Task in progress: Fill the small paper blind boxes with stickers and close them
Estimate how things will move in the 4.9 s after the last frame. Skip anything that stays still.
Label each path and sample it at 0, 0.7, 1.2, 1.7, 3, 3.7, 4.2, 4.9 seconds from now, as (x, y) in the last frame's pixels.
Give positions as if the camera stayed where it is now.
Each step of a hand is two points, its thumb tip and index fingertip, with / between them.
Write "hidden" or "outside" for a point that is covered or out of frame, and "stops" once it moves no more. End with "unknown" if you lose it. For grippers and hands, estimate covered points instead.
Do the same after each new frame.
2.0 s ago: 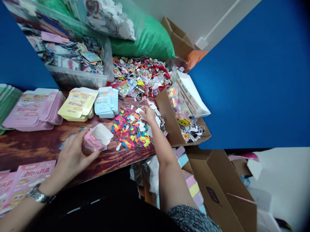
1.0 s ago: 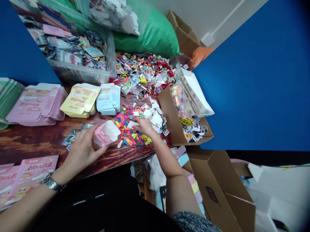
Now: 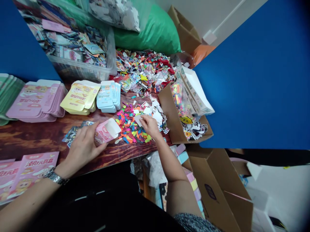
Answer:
pink paper blind box: (106, 132) (107, 133) (109, 132) (109, 133) (115, 129) (113, 131) (111, 132) (109, 133)
white-backed sticker: (139, 121) (132, 130) (128, 129) (115, 127) hidden hidden hidden hidden
left hand: (105, 139)/(98, 123) (106, 140)/(100, 123) (106, 140)/(103, 122) (109, 139)/(106, 122) (114, 138)/(112, 118) (113, 138)/(110, 118) (113, 140)/(107, 118) (111, 142)/(104, 120)
right hand: (140, 119)/(138, 116) (133, 130)/(133, 127) (130, 127)/(132, 130) (114, 131)/(111, 130) (145, 96)/(145, 94) (145, 92)/(143, 91) (147, 89)/(146, 89) (138, 94)/(137, 93)

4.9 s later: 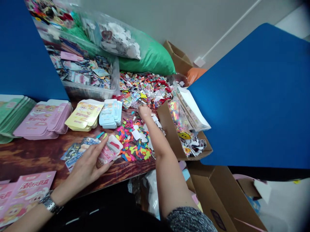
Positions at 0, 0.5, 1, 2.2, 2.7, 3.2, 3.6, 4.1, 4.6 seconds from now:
pink paper blind box: (109, 150) (103, 144) (97, 154) (95, 156) (95, 156) (92, 159) (97, 159) (94, 161) (92, 160)
small clear trinket packet: (139, 106) (135, 112) (100, 143) (98, 151) hidden hidden hidden hidden hidden
left hand: (110, 160)/(106, 137) (105, 152)/(95, 130) (103, 157)/(93, 135) (98, 161)/(87, 142) (97, 162)/(89, 145) (96, 163)/(87, 145) (96, 164)/(92, 147) stops
right hand: (138, 110)/(137, 109) (134, 105)/(133, 108) (102, 142)/(98, 141) (106, 150)/(102, 143) (100, 153)/(97, 153) (94, 158)/(94, 152) (98, 152)/(96, 151) (96, 155)/(90, 155) (101, 155)/(92, 145)

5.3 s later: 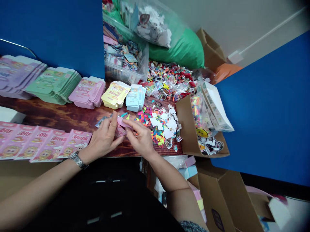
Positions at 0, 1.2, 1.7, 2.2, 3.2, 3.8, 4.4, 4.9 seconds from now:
pink paper blind box: (120, 129) (100, 141) (89, 146) (72, 144) (66, 122) outside hidden hidden
bunch of pink blind boxes: (40, 143) (40, 143) (36, 145) (30, 146) (26, 136) outside outside outside
yellow paper blind box: hidden hidden hidden hidden hidden hidden (107, 88) (112, 93)
left hand: (122, 134)/(115, 112) (103, 145)/(104, 126) (11, 138)/outside (35, 146)/(5, 122) (30, 152)/(32, 137) outside unknown
right hand: (127, 127)/(120, 123) (102, 140)/(99, 127) (91, 149)/(92, 132) (72, 149)/(77, 127) (61, 140)/(46, 128) outside (49, 103)/(32, 83) (115, 98)/(116, 81)

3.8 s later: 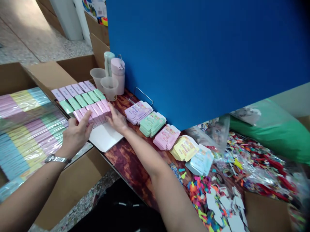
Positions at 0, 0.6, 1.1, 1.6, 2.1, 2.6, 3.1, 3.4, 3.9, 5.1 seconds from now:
bunch of pink blind boxes: (90, 113) (117, 123) (117, 123) (117, 123) (117, 123) (117, 123) (117, 123) (117, 123) hidden hidden
yellow paper blind box: hidden (192, 149) (188, 149) (204, 180) (202, 193) (206, 206) (201, 204) (198, 203) (189, 196) (184, 192)
right hand: (107, 117)/(108, 104) (151, 141)/(152, 126) (183, 150)/(191, 137) (200, 170)/(197, 161) (199, 190)/(197, 177) (207, 193)/(196, 182) (196, 195)/(191, 183) (190, 199)/(186, 181) (177, 184)/(176, 171) (211, 198)/(215, 192)

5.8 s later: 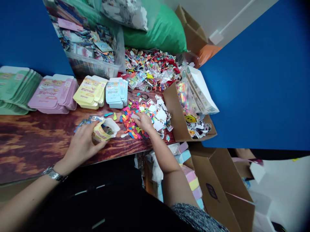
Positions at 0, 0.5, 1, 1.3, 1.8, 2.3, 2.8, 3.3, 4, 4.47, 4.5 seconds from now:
yellow paper blind box: (104, 131) (113, 126) (115, 122) (118, 120) (119, 115) (117, 116) (103, 117) (83, 124) (84, 133) stops
white-backed sticker: (135, 118) (120, 124) hidden hidden hidden hidden hidden hidden hidden hidden hidden
small clear trinket packet: hidden hidden hidden hidden hidden (155, 80) (113, 109) (102, 114) hidden hidden hidden
left hand: (105, 138)/(100, 121) (112, 133)/(109, 116) (115, 132)/(111, 115) (116, 131)/(112, 114) (117, 131)/(113, 113) (117, 130)/(111, 113) (112, 127)/(105, 112) (108, 130)/(98, 112) (103, 136)/(88, 114) (106, 138)/(99, 122) (106, 138)/(99, 123)
right hand: (134, 118)/(135, 117) (120, 127)/(119, 125) (116, 127)/(112, 123) (143, 98)/(140, 95) (148, 91)/(148, 90) (155, 78)/(155, 80) (115, 106)/(119, 104) (103, 118)/(98, 117) (104, 133)/(100, 126) (108, 128)/(102, 117) (107, 128)/(103, 117)

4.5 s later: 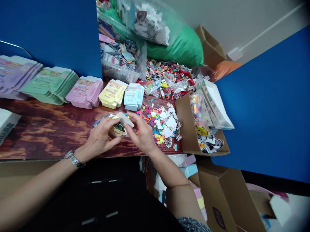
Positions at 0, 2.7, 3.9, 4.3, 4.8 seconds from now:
yellow paper blind box: (119, 126) outside stops
yellow paper blind box: (112, 93) (110, 94) (111, 122) (108, 121) (106, 116)
left hand: (121, 135)/(119, 120) (65, 125)/(29, 97) (115, 128)/(109, 112) (115, 127)/(101, 104) unknown
right hand: (125, 125)/(123, 115) (113, 93)/(111, 76) (116, 116)/(113, 115) (113, 120)/(107, 118) (117, 116)/(116, 111)

